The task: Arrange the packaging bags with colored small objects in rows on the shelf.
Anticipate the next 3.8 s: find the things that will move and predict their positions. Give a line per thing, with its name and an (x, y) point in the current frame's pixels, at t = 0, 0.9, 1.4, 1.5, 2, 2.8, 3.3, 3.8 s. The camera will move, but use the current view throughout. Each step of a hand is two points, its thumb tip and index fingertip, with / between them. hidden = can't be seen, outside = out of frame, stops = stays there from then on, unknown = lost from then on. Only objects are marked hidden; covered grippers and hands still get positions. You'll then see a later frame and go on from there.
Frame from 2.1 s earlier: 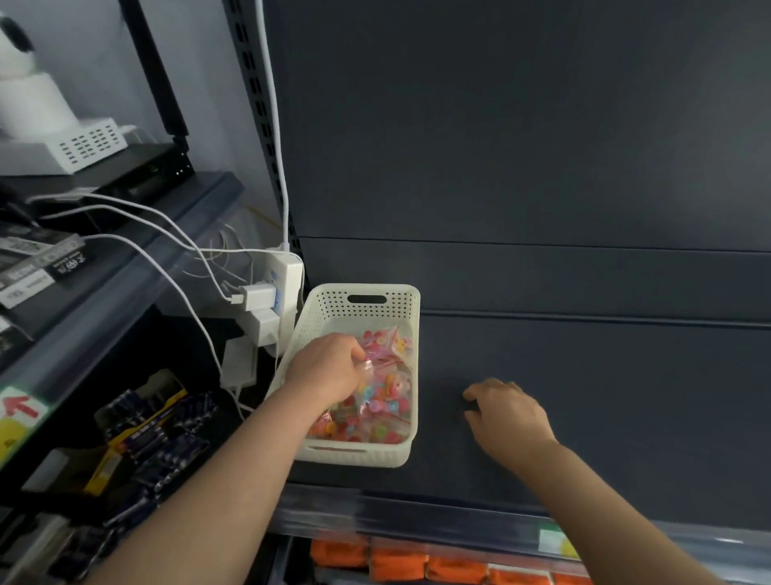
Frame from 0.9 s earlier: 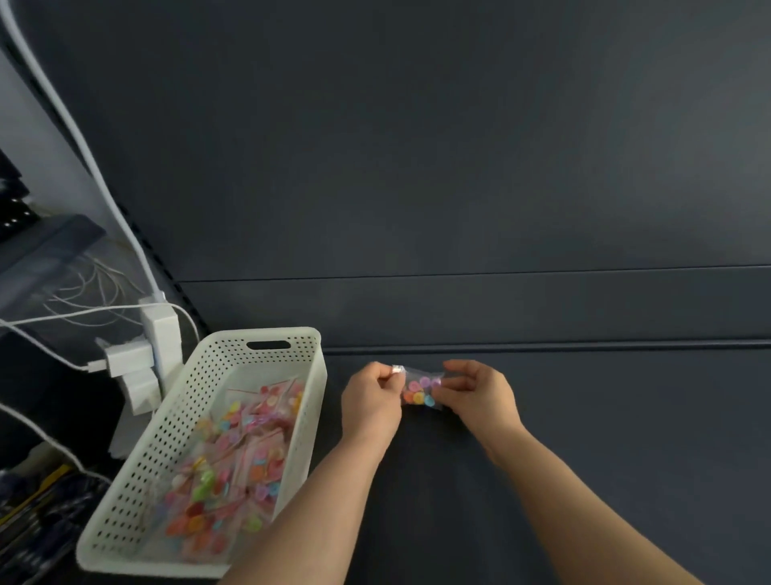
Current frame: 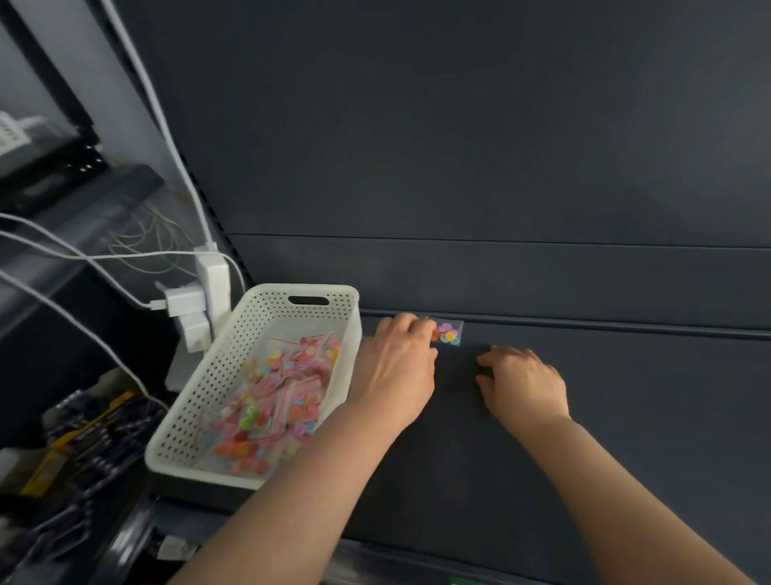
clear bag of colored buttons: hidden (318, 352) (364, 345) (388, 356) (439, 378) (434, 347) stops
clear bag of colored buttons: hidden hidden hidden hidden hidden hidden (283, 358) (309, 354)
left hand: (433, 339)/(431, 313) (310, 347)/(294, 356) (333, 315)/(336, 318) (363, 324)/(365, 330) (416, 353)/(414, 356) (404, 326)/(401, 316) (276, 348)/(277, 360) (310, 365)/(300, 349)
right hand: (482, 367)/(477, 354) (315, 398)/(337, 360) (371, 349)/(369, 345) (393, 350)/(389, 357) (447, 389)/(454, 369) (447, 348)/(445, 335) (315, 369)/(317, 351) (294, 378)/(311, 355)

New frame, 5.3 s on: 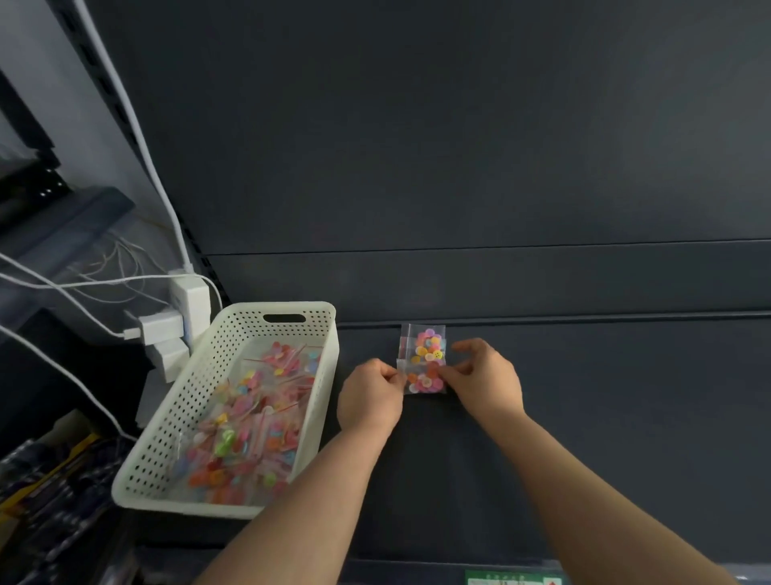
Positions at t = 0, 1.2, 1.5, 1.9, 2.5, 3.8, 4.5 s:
clear bag of colored buttons: hidden (280, 413) (279, 424) (286, 393) (408, 435) (424, 386) (423, 386)
left hand: (400, 366)/(398, 375) (290, 413)/(285, 401) (279, 424)/(299, 403) (282, 376)/(276, 346) (415, 425)/(408, 399) (403, 373)/(388, 358) (390, 366)/(380, 344)
right hand: (439, 361)/(454, 346) (307, 412)/(311, 394) (299, 416)/(301, 394) (285, 425)/(308, 407) (417, 408)/(414, 406) (451, 359)/(441, 340) (437, 379)/(447, 358)

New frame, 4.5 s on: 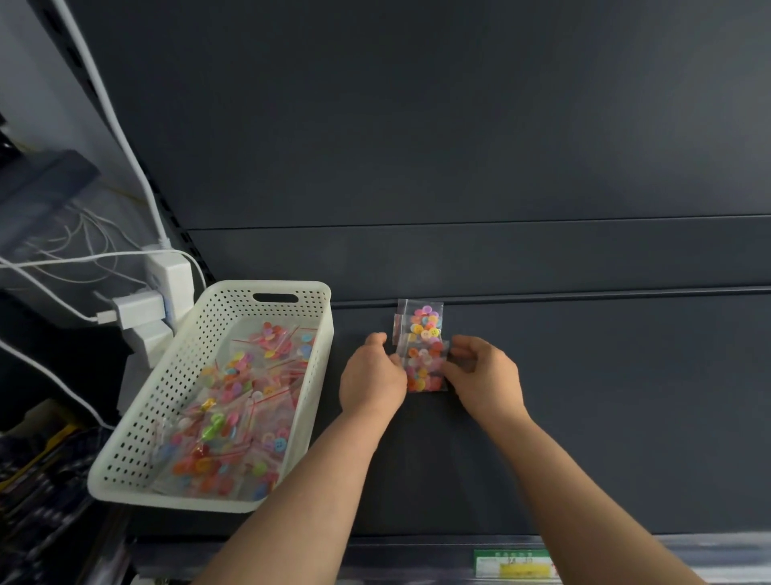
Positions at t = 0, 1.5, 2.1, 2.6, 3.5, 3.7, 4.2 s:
clear bag of colored buttons: hidden hidden (281, 382) (314, 355) (425, 391) (424, 390) hidden
left hand: (391, 348)/(379, 324) (402, 351)/(393, 334) (275, 398)/(274, 394) (277, 340)/(283, 345) (409, 387)/(381, 366) (409, 384)/(376, 363) (278, 384)/(278, 376)
right hand: (441, 360)/(449, 338) (442, 353)/(445, 331) (294, 379)/(297, 358) (342, 369)/(344, 344) (450, 391)/(454, 365) (447, 385)/(456, 365) (372, 387)/(360, 377)

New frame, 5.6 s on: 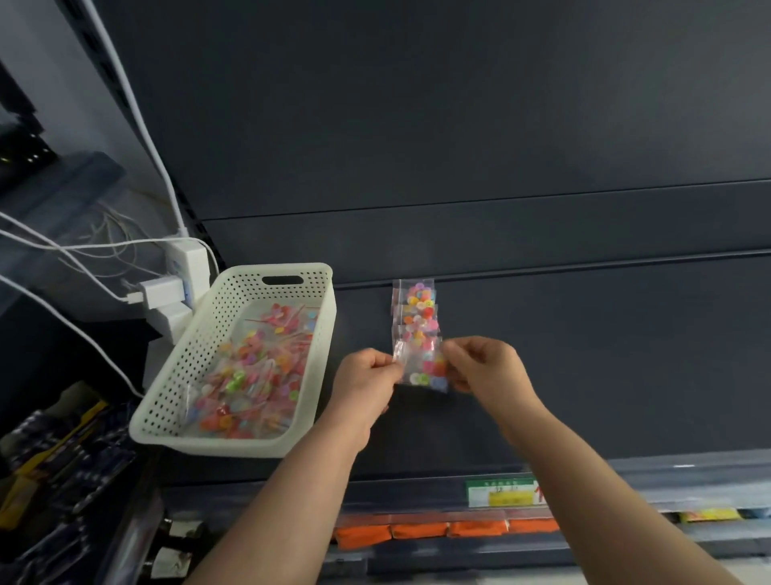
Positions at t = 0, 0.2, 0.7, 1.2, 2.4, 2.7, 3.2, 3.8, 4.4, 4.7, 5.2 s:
clear bag of colored buttons: (422, 368) (424, 383) (420, 369) hidden (412, 374) stops
clear bag of colored buttons: hidden hidden hidden (263, 363) (353, 358) (414, 380) (421, 401) (413, 401) stops
clear bag of colored buttons: hidden hidden hidden hidden hidden hidden hidden hidden (249, 387) (233, 369) (382, 393)
left hand: (399, 362)/(401, 367) (401, 383)/(402, 389) (406, 367)/(385, 371) (259, 354)/(261, 350) (337, 341)/(343, 344) (384, 367)/(389, 367) (398, 401)/(396, 408) (388, 375)/(381, 376) (250, 404)/(249, 392) (244, 350)/(246, 363) (359, 371)/(367, 383)
right hand: (445, 347)/(439, 353) (437, 364)/(440, 356) (434, 354)/(443, 340) (353, 357)/(347, 350) (366, 367)/(364, 363) (439, 366)/(427, 368) (425, 408)/(451, 366) (434, 372)/(428, 358) (285, 392)/(295, 370) (298, 386)/(303, 361) (414, 363)/(401, 380)

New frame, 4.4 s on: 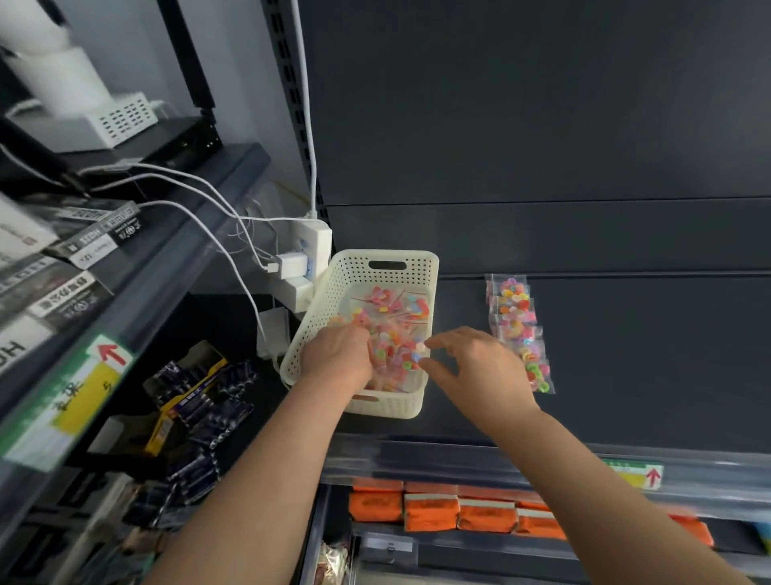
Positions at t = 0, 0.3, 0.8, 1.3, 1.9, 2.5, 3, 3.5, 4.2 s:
clear bag of colored buttons: (377, 350) (384, 326) (518, 352) (533, 395) stops
clear bag of colored buttons: hidden hidden hidden hidden hidden (385, 355) (395, 337) (505, 346) (536, 417)
left hand: (369, 367)/(367, 358) (379, 316)/(380, 327) (489, 340)/(497, 351) (507, 379)/(500, 389) (473, 333)/(467, 337) (375, 360)/(385, 350) (391, 323)/(395, 319) (489, 353)/(496, 339) (522, 405)/(495, 381)
right hand: (419, 354)/(423, 337) (431, 349)/(430, 330) (545, 336)/(533, 350) (556, 377)/(554, 388) (534, 357)/(524, 349) (417, 351)/(422, 338) (408, 342)/(423, 312) (511, 349)/(511, 346) (553, 398)/(567, 419)

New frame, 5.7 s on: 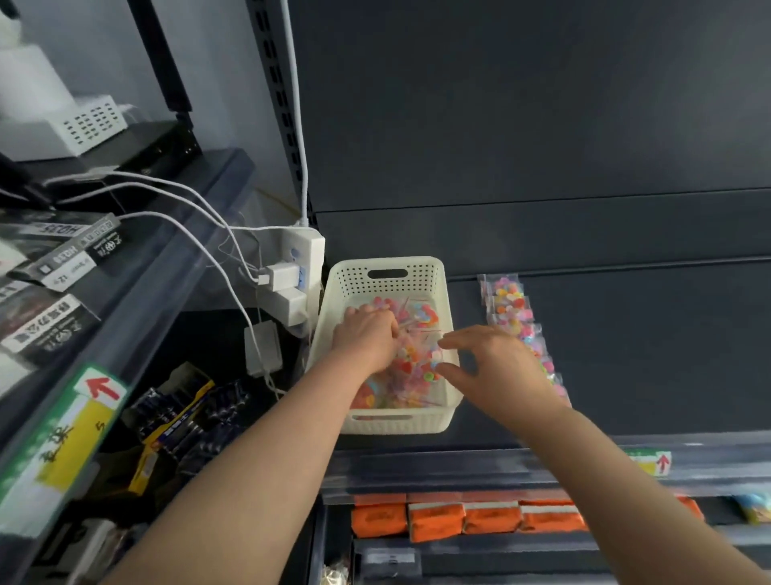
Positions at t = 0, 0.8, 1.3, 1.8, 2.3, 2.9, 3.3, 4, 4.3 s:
clear bag of colored buttons: (399, 339) (478, 340) (576, 315) (604, 317) (606, 332) (595, 313) (574, 286) stops
left hand: (403, 338)/(399, 332) (485, 320)/(482, 306) (562, 310)/(565, 309) (583, 308)/(594, 308) (593, 323)/(599, 321) (580, 299)/(580, 298) (558, 281)/(546, 275) (532, 265)/(526, 265) (389, 316)/(365, 308)
right hand: (437, 362)/(437, 340) (490, 311)/(483, 299) (607, 291)/(608, 294) (635, 295)/(638, 299) (633, 302)/(627, 316) (621, 313)/(618, 314) (600, 277)/(607, 269) (567, 281)/(555, 280) (462, 323)/(468, 335)

